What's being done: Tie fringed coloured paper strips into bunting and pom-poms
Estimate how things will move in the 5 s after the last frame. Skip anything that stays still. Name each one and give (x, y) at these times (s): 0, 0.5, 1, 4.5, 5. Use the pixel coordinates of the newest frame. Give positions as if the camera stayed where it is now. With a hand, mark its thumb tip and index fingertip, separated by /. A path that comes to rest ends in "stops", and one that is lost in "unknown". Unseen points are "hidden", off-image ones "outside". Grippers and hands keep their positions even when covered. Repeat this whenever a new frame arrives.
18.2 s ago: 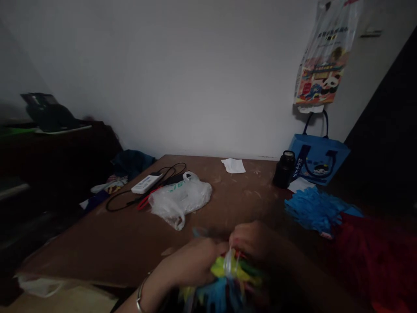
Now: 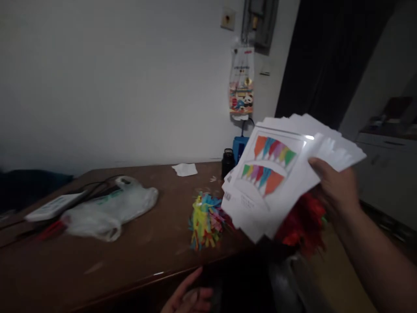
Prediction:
stack of flat white packaging sleeves: (280, 172) (172, 192) (176, 195) (179, 197) (179, 197)
right hand: (311, 158)/(315, 150) (178, 202)/(180, 199) (186, 198)/(180, 199) outside outside

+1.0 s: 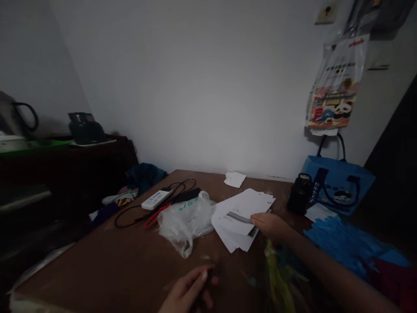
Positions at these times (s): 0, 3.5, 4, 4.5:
left hand: (212, 263)/(218, 260) outside unknown
right hand: (255, 229)/(247, 227) outside outside outside

